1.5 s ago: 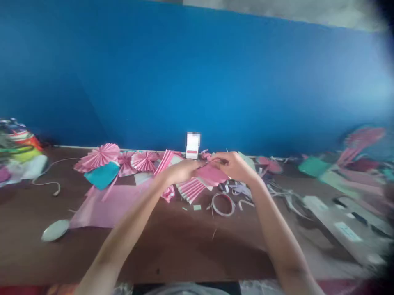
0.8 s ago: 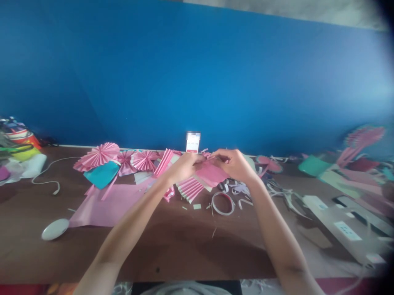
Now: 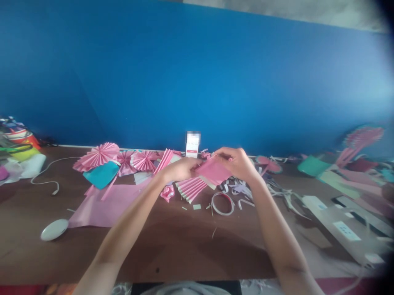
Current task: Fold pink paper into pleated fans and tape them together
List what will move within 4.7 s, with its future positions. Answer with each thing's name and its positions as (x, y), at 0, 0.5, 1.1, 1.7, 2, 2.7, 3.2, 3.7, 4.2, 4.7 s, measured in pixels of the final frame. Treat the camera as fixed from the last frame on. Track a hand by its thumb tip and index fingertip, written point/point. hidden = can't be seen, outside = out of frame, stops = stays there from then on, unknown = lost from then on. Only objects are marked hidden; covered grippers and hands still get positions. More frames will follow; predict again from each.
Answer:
left hand: (202, 175)/(204, 173) (204, 166)/(208, 164) (214, 173)/(212, 171) (215, 174)/(214, 160) (220, 170)/(217, 160) (216, 168)/(211, 161) (219, 174)/(213, 170) (219, 164)/(218, 169) (216, 174)/(218, 162) (218, 171)/(218, 159)
right hand: (216, 156)/(212, 159) (213, 155)/(209, 151) (212, 157)/(209, 158) (211, 156)/(207, 157) (210, 156)/(207, 157) (210, 159)/(205, 155) (212, 160)/(211, 158) (213, 158)/(210, 158) (214, 158)/(213, 160) (214, 159)/(215, 159)

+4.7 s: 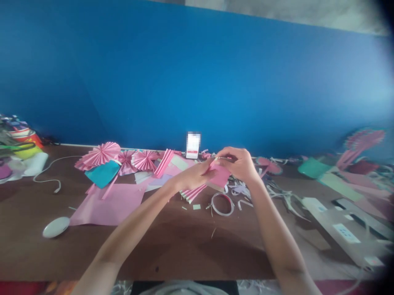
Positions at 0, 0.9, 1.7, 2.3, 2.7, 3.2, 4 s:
left hand: (218, 171)/(218, 159) (217, 171)/(218, 165) (217, 165)/(214, 168) (215, 161)/(212, 168) (214, 168)/(216, 159) (213, 165)/(218, 156) (211, 173)/(217, 160)
right hand: (215, 160)/(216, 159) (221, 152)/(222, 154) (219, 153)/(220, 154) (215, 155)/(213, 157) (215, 155)/(213, 157) (212, 158)/(210, 155) (216, 157)/(214, 161)

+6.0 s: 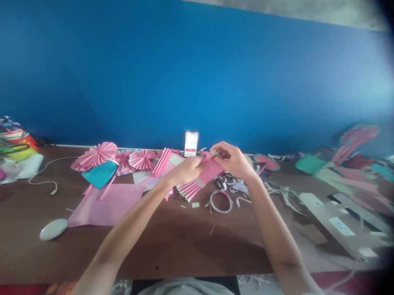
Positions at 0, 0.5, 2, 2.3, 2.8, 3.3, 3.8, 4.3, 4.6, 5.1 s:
left hand: (209, 163)/(212, 164) (212, 158)/(213, 160) (201, 174)/(209, 163) (203, 175)/(212, 166) (208, 168)/(213, 167) (202, 173)/(198, 177) (203, 168)/(208, 162) (216, 170)/(209, 165) (216, 168)/(210, 174) (209, 177)/(212, 169)
right hand: (216, 158)/(210, 153) (224, 154)/(214, 155) (215, 156)/(212, 156) (216, 156)/(212, 157) (210, 162)/(203, 157) (214, 158)/(210, 156) (215, 156)/(208, 152) (213, 155)/(208, 154) (213, 162)/(208, 158) (216, 159)/(213, 159)

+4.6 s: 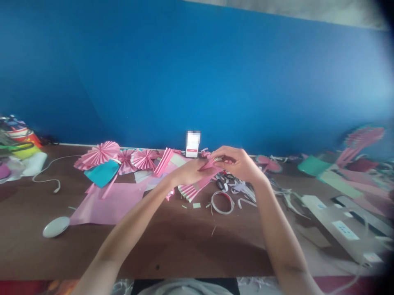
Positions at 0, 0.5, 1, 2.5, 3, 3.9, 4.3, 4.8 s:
small pink paper sheet: (211, 166) (213, 169) (216, 165) (208, 172) (206, 170) (208, 166) (205, 160) (207, 159)
left hand: (218, 169)/(211, 174) (210, 178)/(213, 169) (210, 169)/(213, 160) unknown
right hand: (215, 162)/(209, 159) (218, 160)/(214, 160) (221, 155)/(219, 156) (217, 161)/(210, 164) (211, 162)/(204, 165) (224, 161)/(212, 162) (215, 157)/(211, 153) (215, 155)/(214, 153)

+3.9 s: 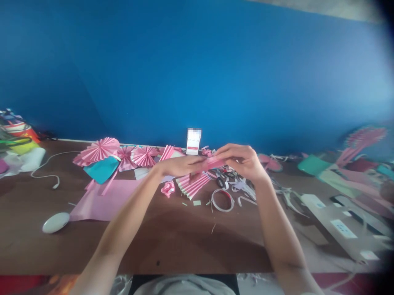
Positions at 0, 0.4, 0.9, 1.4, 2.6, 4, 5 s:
small pink paper sheet: (211, 164) (207, 158) (209, 156) (208, 159) (207, 154) (207, 152) (210, 157)
left hand: (208, 167)/(206, 169) (208, 163)/(208, 164) (206, 161)/(207, 166) (208, 166)/(205, 163) (208, 161)/(211, 152) (202, 156)/(201, 158) (207, 162)/(210, 152)
right hand: (227, 159)/(215, 160) (218, 155)/(214, 151) (218, 153)/(217, 150) (219, 156)/(217, 155) (215, 154)/(213, 147) (221, 150)/(219, 150) (211, 159)/(210, 153)

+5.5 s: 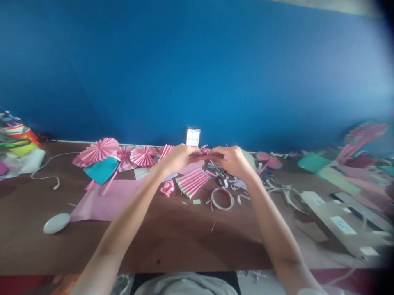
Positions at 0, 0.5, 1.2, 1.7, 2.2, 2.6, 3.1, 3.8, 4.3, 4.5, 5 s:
small pink paper sheet: (206, 157) (206, 157) (205, 159) (205, 163) (206, 161) (205, 165) (206, 166) (204, 163) (196, 158) (199, 165) (199, 171)
left hand: (202, 160)/(205, 159) (198, 164)/(202, 160) (196, 165)/(202, 163) (208, 172)/(205, 173) (207, 167)/(208, 167) (209, 169)/(203, 176) (209, 168)/(199, 176) (203, 169)/(200, 171) (191, 165)/(195, 158) (198, 174)/(197, 167) (205, 185)/(199, 171)
right hand: (209, 157)/(208, 157) (212, 157)/(209, 156) (212, 156)/(209, 156) (208, 162)/(205, 163) (208, 161)/(205, 161) (210, 163)/(208, 167) (210, 165)/(210, 168) (210, 162)/(206, 163) (216, 159)/(213, 155) (218, 157)/(215, 155) (219, 155)/(216, 155)

